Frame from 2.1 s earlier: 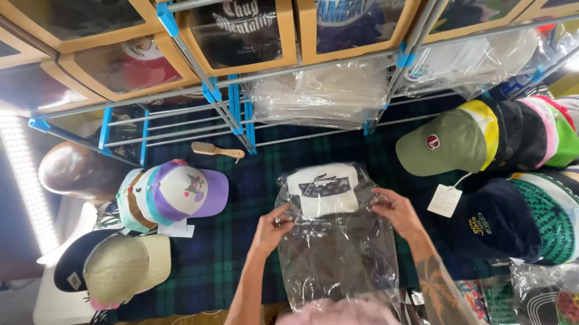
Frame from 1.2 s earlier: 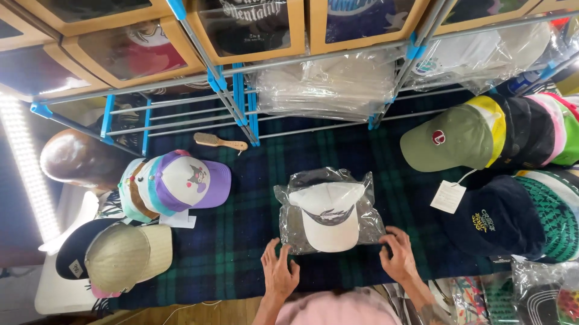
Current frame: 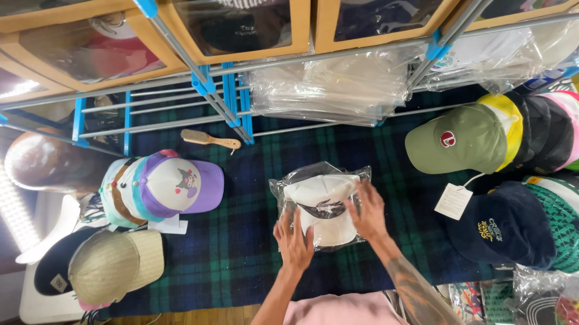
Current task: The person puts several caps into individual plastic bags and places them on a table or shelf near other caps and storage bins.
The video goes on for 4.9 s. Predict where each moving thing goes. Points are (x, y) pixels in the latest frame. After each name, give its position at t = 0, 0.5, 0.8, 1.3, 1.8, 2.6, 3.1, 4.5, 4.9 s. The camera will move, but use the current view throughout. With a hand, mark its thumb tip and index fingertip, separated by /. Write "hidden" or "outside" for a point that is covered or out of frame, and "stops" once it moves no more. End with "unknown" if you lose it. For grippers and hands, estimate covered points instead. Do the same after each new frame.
white cap with black logo: (324, 206) (321, 210) (316, 218) (321, 221) (323, 218) (323, 220) (331, 229) (319, 219) (314, 220)
clear plastic bag: (322, 202) (317, 212) (317, 222) (319, 225) (321, 221) (322, 226) (332, 232) (316, 223) (313, 225)
left hand: (311, 226)/(299, 208) (316, 237)/(305, 227) (300, 233)/(290, 226) (302, 228)/(289, 219) (304, 226)/(298, 216) (310, 227)/(302, 220) (308, 231)/(308, 224) (296, 232)/(292, 225) (296, 236)/(285, 225)
right hand: (346, 201)/(357, 179) (318, 177)/(328, 173) (334, 204)/(333, 216) (343, 215)/(355, 191) (350, 200)/(357, 193) (335, 228)/(351, 205) (359, 224)/(361, 226) (354, 233)/(349, 228) (341, 238)/(341, 228)

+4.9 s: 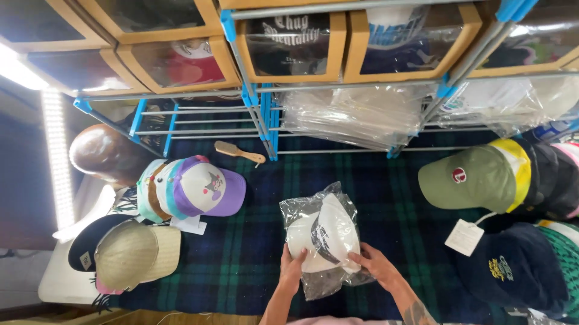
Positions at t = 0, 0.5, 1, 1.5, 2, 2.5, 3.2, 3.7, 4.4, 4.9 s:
white cap with black logo: (324, 235) (247, 187) (290, 207) (482, 194) (347, 179) (201, 126) (223, 110) (221, 107) (240, 105) (240, 105)
clear plastic bag: (323, 239) (244, 194) (286, 210) (475, 198) (347, 183) (197, 131) (218, 118) (217, 113) (241, 112) (241, 112)
purple and white cartoon cap: (208, 188) (208, 188) (208, 188) (208, 188) (208, 188) (208, 188) (208, 188) (208, 188) (203, 186) (221, 188)
left hand: (305, 248)/(295, 238) (226, 208)/(217, 196) (267, 221)/(261, 209) (437, 192)/(432, 174) (306, 201)/(300, 188) (183, 128)/(164, 128) (208, 103)/(209, 88) (222, 101)/(216, 90) (203, 190)/(184, 180) (206, 194)/(189, 183)
right hand: (348, 254)/(349, 246) (280, 211)/(279, 200) (308, 232)/(315, 213) (495, 237)/(517, 214) (372, 221)/(376, 196) (219, 128)/(232, 110) (236, 111)/(248, 91) (220, 119)/(220, 94) (248, 201)/(255, 205) (256, 201)/(261, 200)

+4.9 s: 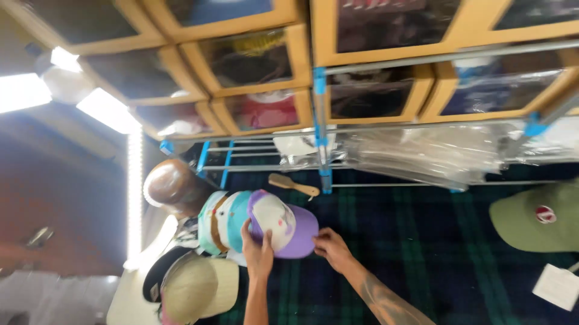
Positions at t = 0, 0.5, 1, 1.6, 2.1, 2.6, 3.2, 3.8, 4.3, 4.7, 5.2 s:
purple and white cartoon cap: (280, 225) (361, 261) (371, 265) stops
clear plastic bag: hidden hidden hidden (432, 149) (439, 192) (453, 261) (437, 272) (415, 291) (442, 292) (439, 255) (446, 287)
left hand: (267, 230)/(250, 219) (347, 247)/(330, 230) (433, 199)/(425, 179) (405, 235)/(400, 220) (404, 224)/(399, 208) (422, 256)/(422, 257) (401, 251)/(393, 262) (391, 267)/(381, 274) (412, 266)/(403, 219) (367, 238)/(365, 246) (387, 278)/(384, 281)
right hand: (312, 238)/(317, 236) (412, 239)/(420, 242) (459, 139)/(486, 122) (467, 135)/(467, 139) (443, 263)/(444, 266) (469, 273)/(464, 272) (450, 263)/(477, 238) (397, 244)/(398, 244) (436, 250)/(438, 246) (508, 231)/(508, 228) (495, 211)/(490, 207)

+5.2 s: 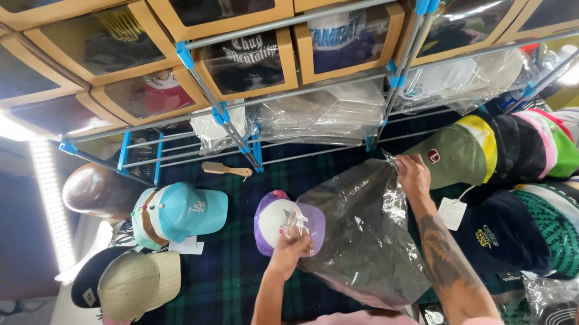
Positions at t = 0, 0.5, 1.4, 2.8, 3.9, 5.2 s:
purple and white cartoon cap: (288, 225) (288, 225) (293, 227) (272, 253) (323, 241) (395, 277)
clear plastic bag: (362, 233) (350, 224) (347, 221) (338, 204) (352, 203) (346, 195)
left hand: (310, 236)/(308, 239) (312, 268)/(316, 268) (287, 220)/(269, 214) (356, 240)/(354, 251) (328, 303)/(323, 310) (323, 244)/(334, 234)
right hand: (399, 160)/(395, 157) (346, 216)/(354, 196) (357, 240)/(369, 220) (367, 266)/(370, 252) (359, 277)/(356, 267) (424, 307)/(421, 301)

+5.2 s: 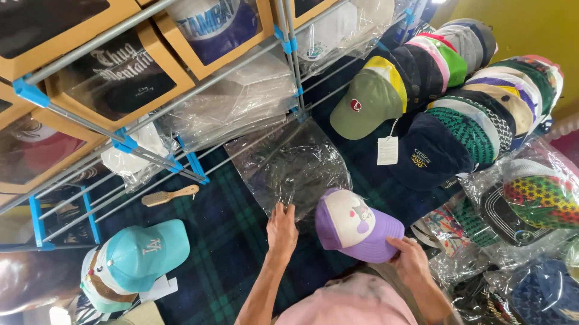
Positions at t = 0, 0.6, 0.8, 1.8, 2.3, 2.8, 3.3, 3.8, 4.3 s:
purple and white cartoon cap: (356, 224) (311, 217) (307, 198) (282, 185) (277, 187) (252, 164) (292, 220) stops
clear plastic bag: (289, 170) (300, 187) (301, 194) (315, 219) (302, 227) (261, 174) (292, 219) stops
left hand: (285, 223)/(292, 210) (330, 228)/(334, 228) (339, 239)/(343, 240) (270, 220)/(263, 226) (247, 225)/(238, 217) (219, 216)/(223, 215) (282, 253)/(267, 237) (295, 232)/(271, 219) (304, 255)/(303, 249)
right hand: (389, 239)/(386, 235) (336, 244)/(333, 242) (328, 224)/(333, 231) (405, 197)/(413, 217) (318, 185)/(310, 167) (316, 151)/(316, 156) (329, 223)/(326, 204) (303, 221)/(303, 192) (314, 200)/(314, 180)

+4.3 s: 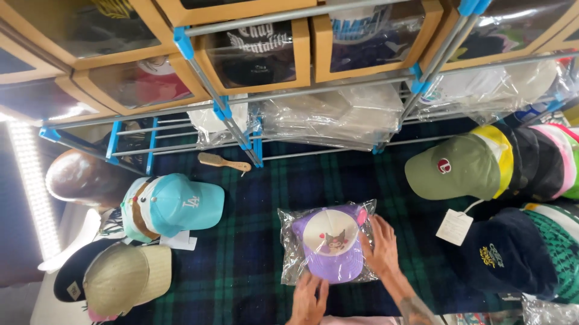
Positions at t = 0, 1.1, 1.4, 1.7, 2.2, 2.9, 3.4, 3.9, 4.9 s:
purple and white cartoon cap: (332, 241) (222, 206) (154, 187) (145, 163) (186, 125) (189, 121) stops
clear plastic bag: (329, 244) (227, 214) (166, 191) (154, 169) (195, 133) (192, 127) stops
clear plastic bag: hidden hidden hidden hidden hidden hidden (322, 109) (300, 149) (314, 245)
left hand: (326, 281)/(326, 273) (206, 230)/(203, 218) (140, 200)/(133, 193) (131, 170)/(124, 168) (164, 110)/(156, 103) (180, 148)/(166, 137) (304, 112)/(313, 108) (291, 192)/(293, 194) (299, 218)/(293, 228)
right hand: (360, 234)/(368, 215) (252, 205)/(257, 190) (177, 164)/(181, 162) (163, 153)/(165, 136) (205, 112)/(223, 103) (213, 176)/(213, 158) (330, 151)/(342, 136) (346, 115)/(352, 94) (302, 243)/(303, 226)

